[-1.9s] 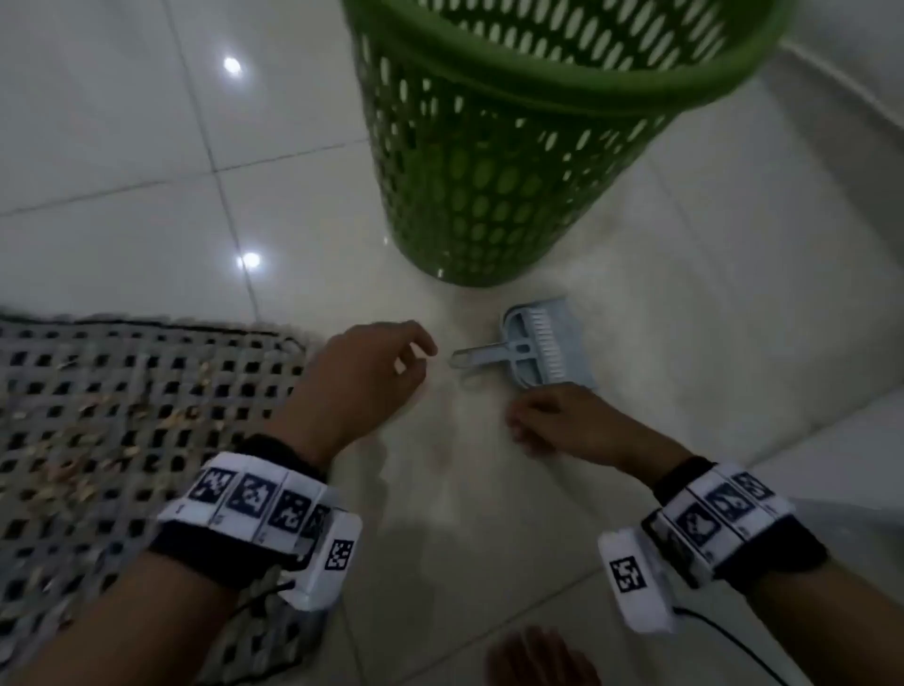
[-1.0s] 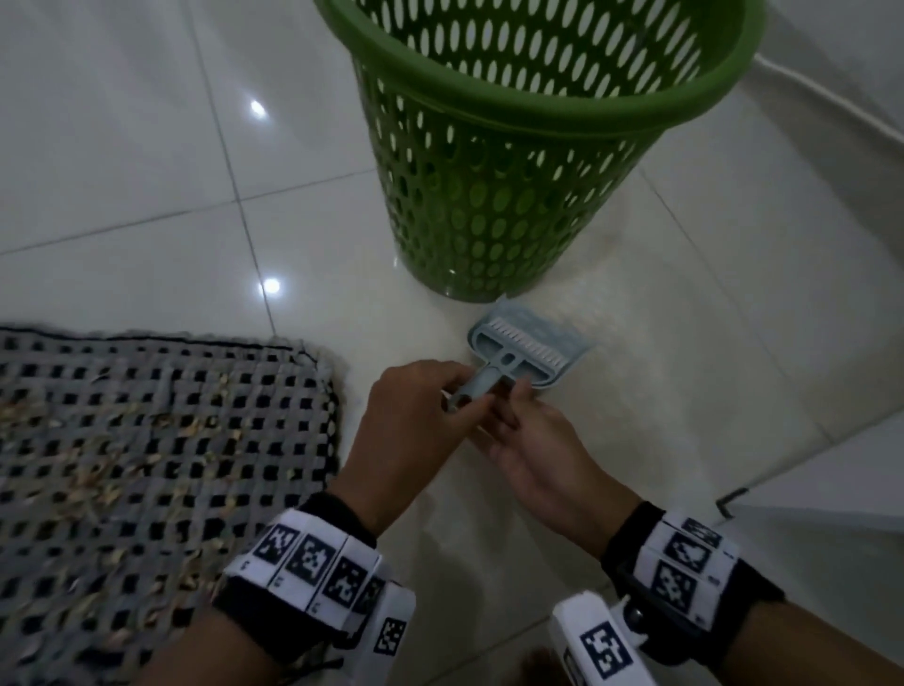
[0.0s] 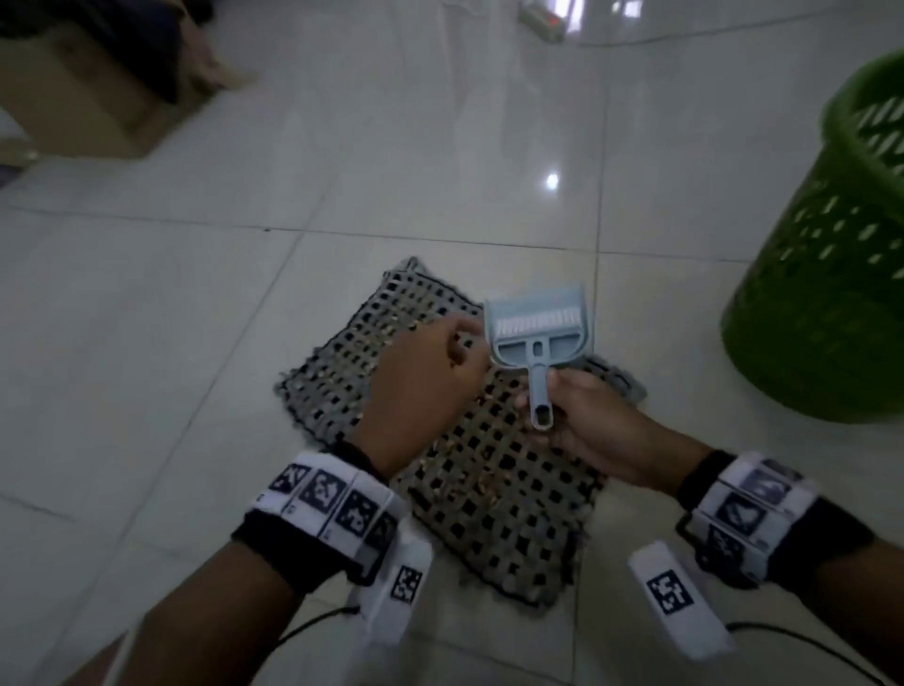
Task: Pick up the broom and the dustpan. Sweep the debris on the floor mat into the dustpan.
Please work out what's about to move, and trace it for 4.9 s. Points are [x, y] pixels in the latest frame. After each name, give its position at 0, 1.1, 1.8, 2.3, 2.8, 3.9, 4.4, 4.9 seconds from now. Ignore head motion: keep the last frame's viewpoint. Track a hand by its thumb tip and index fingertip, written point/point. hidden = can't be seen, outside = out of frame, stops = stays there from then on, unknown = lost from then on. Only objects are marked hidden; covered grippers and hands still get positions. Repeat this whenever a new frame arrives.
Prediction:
light blue dustpan: [537, 325] [418, 210] [467, 262] [484, 269] [437, 330] [431, 369] stops
small light blue hand broom: [538, 344] [427, 232] [359, 226] [352, 156] [377, 239] [391, 279] [391, 275] [396, 281]
left hand: [494, 338]/[490, 334] [442, 225]/[408, 256] [365, 212]/[386, 238] [369, 153]/[349, 153] [349, 244]/[358, 222] [390, 276]/[382, 277] [380, 263]/[384, 266] [386, 272]/[389, 278]
right hand: [544, 366]/[522, 388] [439, 283]/[424, 296] [472, 293]/[457, 324] [504, 301]/[492, 327] [449, 350]/[445, 378] [440, 390]/[449, 415] [444, 393]/[457, 418] [447, 392]/[460, 418]

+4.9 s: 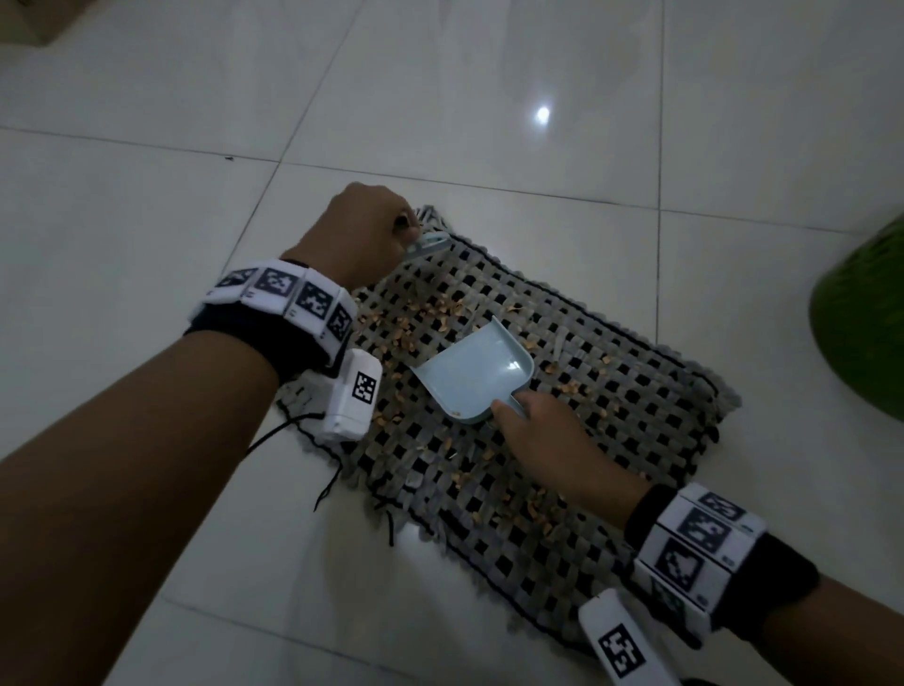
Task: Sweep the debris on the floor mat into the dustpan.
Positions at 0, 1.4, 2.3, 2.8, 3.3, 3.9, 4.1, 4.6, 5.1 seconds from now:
light blue dustpan: [475, 372] [474, 388] [477, 393] [470, 389] [436, 374] [433, 387] [434, 386] [432, 386] [441, 397]
small light blue hand broom: [424, 243] [376, 312] [364, 301] [387, 267] [392, 239] [408, 248] [432, 287] [423, 297] [412, 309]
left hand: [411, 230]/[411, 237] [365, 287]/[339, 318] [347, 274]/[332, 308] [386, 259]/[371, 284] [385, 225]/[381, 239] [401, 227]/[398, 242] [422, 272]/[427, 281] [418, 278]/[407, 293] [401, 295]/[396, 315]
right hand: [494, 396]/[514, 431] [508, 407]/[528, 433] [507, 409]/[530, 438] [493, 413]/[535, 444] [444, 402]/[450, 426] [433, 426]/[441, 452] [434, 424]/[445, 453] [434, 423]/[443, 454] [443, 434]/[461, 466]

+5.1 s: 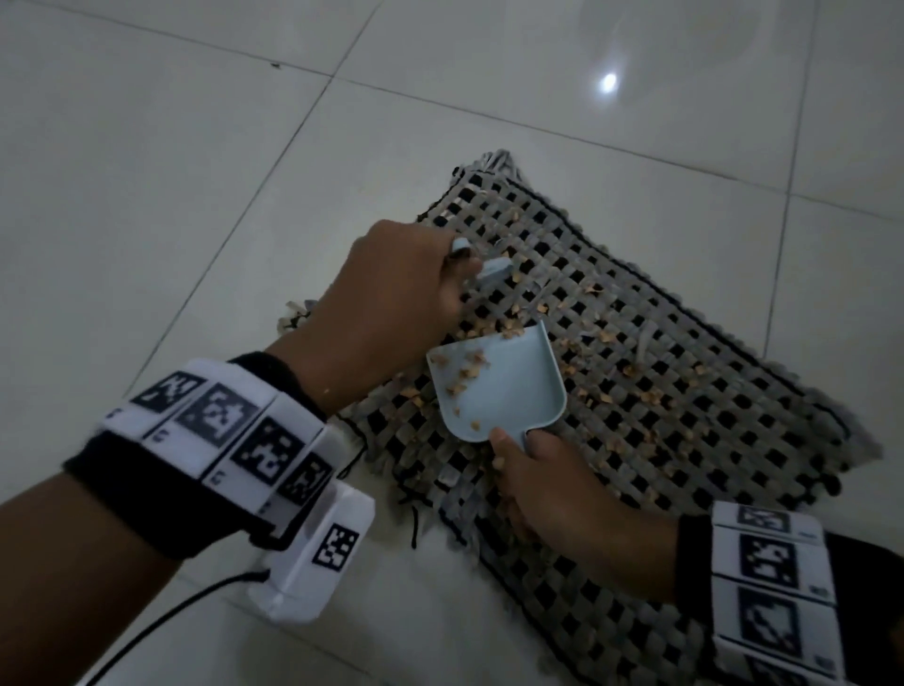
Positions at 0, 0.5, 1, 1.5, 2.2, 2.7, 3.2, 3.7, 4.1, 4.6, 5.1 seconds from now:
light blue dustpan: [499, 385] [507, 391] [529, 403] [549, 395] [520, 394] [531, 363] [530, 363] [531, 362] [540, 320] [535, 321] [538, 337]
small light blue hand broom: [484, 272] [496, 304] [517, 343] [539, 387] [493, 302] [526, 273] [514, 290] [513, 264] [509, 186] [504, 189] [478, 192]
left hand: [475, 252]/[461, 276] [495, 289]/[472, 309] [518, 340]/[496, 361] [558, 386]/[518, 413] [488, 250]/[461, 285] [526, 248]/[494, 276] [527, 234]/[491, 260] [525, 212]/[487, 245] [500, 159]/[492, 176] [509, 152]/[478, 179] [480, 163]/[453, 198]
right hand: [494, 429]/[513, 472] [499, 432]/[522, 478] [505, 438]/[522, 481] [503, 438]/[492, 474] [522, 437]/[529, 482] [536, 402]/[548, 449] [533, 403]/[542, 448] [535, 404]/[541, 447] [545, 359]/[552, 402] [542, 358]/[545, 406] [550, 376]/[572, 417]

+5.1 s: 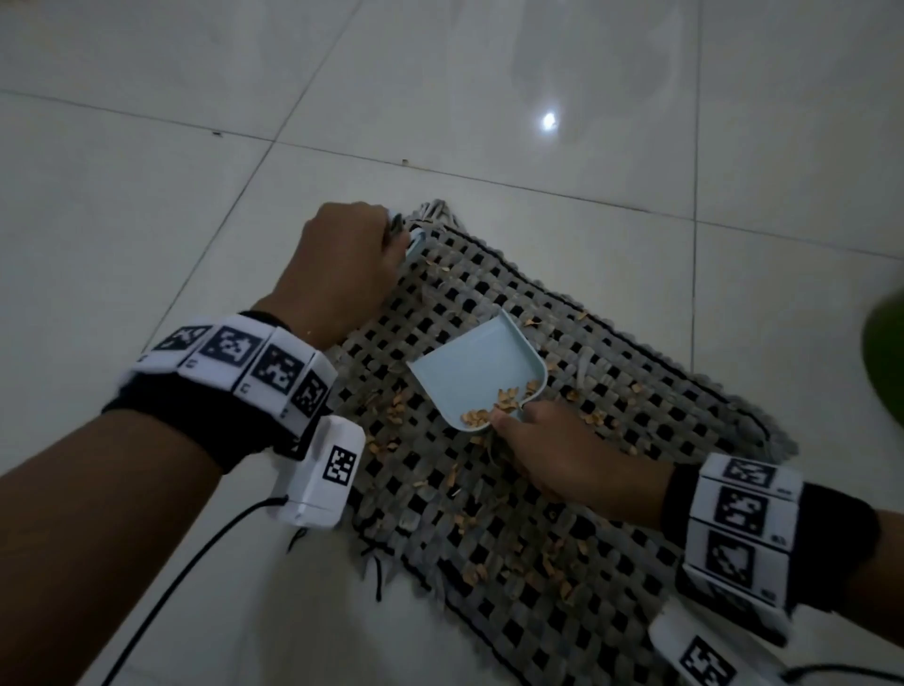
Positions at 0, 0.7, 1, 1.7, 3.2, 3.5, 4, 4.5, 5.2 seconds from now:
light blue dustpan: [480, 373] [481, 372] [481, 371] [482, 373] [526, 413] [530, 426] [541, 444] [554, 449] [449, 472]
small light blue hand broom: [410, 245] [436, 240] [434, 248] [448, 278] [518, 286] [513, 354] [515, 346] [541, 382] [349, 368]
left hand: [408, 220]/[388, 251] [431, 205]/[404, 241] [429, 192]/[412, 223] [440, 245]/[429, 264] [510, 262]/[523, 266] [507, 322]/[506, 328] [528, 339]/[504, 357] [551, 375]/[534, 377] [344, 355]/[353, 349]
right hand: [496, 409]/[519, 448] [497, 408]/[501, 443] [495, 408]/[509, 446] [496, 410]/[505, 438] [534, 451]/[544, 498] [543, 467]/[571, 510] [561, 485]/[598, 527] [567, 490]/[601, 530] [475, 513]/[508, 539]

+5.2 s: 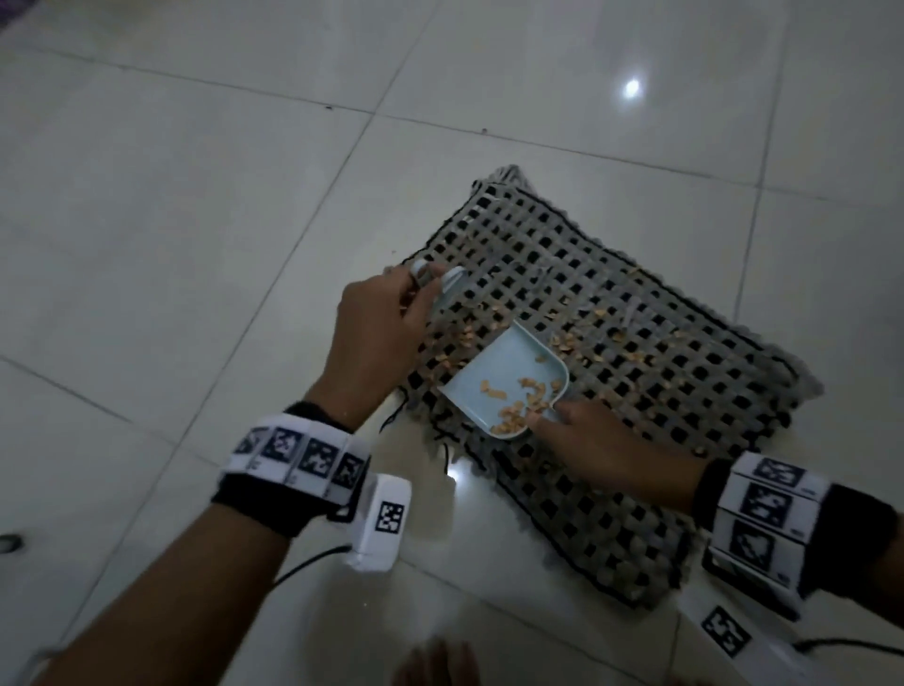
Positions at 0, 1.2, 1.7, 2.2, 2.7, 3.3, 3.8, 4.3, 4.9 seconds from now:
light blue dustpan: [507, 382] [525, 397] [521, 394] [524, 395] [545, 375] [543, 397] [551, 417] [561, 416] [553, 373]
small light blue hand broom: [441, 286] [493, 329] [504, 279] [493, 313] [536, 374] [510, 333] [501, 318] [534, 350] [526, 341]
left hand: [439, 273]/[444, 274] [485, 352]/[494, 329] [497, 277]/[508, 266] [479, 314]/[496, 307] [533, 371]/[540, 361] [499, 343]/[508, 323] [492, 324]/[505, 312] [515, 358]/[534, 340] [517, 349]/[532, 327]
right hand: [526, 410]/[550, 440] [538, 428]/[564, 460] [532, 423]/[522, 432] [535, 426]/[544, 462] [544, 421]/[566, 454] [550, 427]/[562, 463] [564, 452]/[568, 475] [566, 449]/[563, 471] [550, 412]/[571, 450]

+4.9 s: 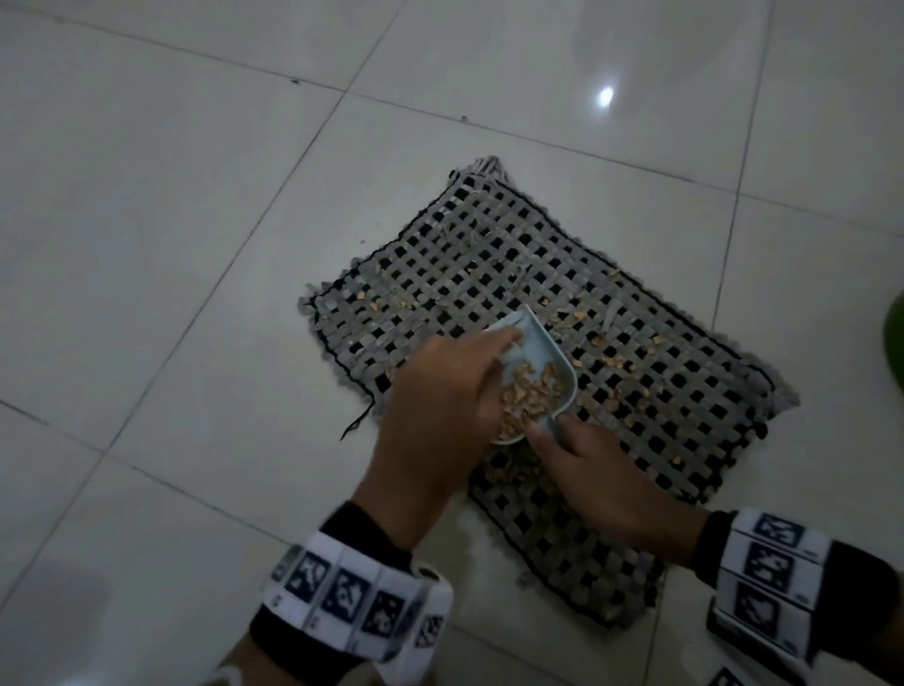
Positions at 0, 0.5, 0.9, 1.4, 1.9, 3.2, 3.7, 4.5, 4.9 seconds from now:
light blue dustpan: [531, 378] [514, 360] [436, 333] [455, 353] [451, 355] [469, 354] [452, 356] [463, 355] [497, 367]
small light blue hand broom: [506, 344] [475, 347] [370, 264] [383, 268] [347, 273] [432, 307] [393, 287] [429, 297] [475, 327]
left hand: [496, 352]/[511, 328] [478, 343]/[492, 328] [359, 278]/[376, 257] [376, 276]/[393, 266] [329, 263]/[346, 264] [428, 298]/[441, 305] [368, 261]/[388, 267] [413, 289]/[435, 292] [464, 316]/[478, 302]
right hand: [528, 420]/[548, 461] [512, 406]/[526, 441] [454, 357]/[478, 389] [467, 382]/[486, 415] [467, 383]/[476, 412] [468, 381]/[491, 413] [469, 383]/[488, 417] [472, 387]/[503, 415] [489, 393]/[506, 433]

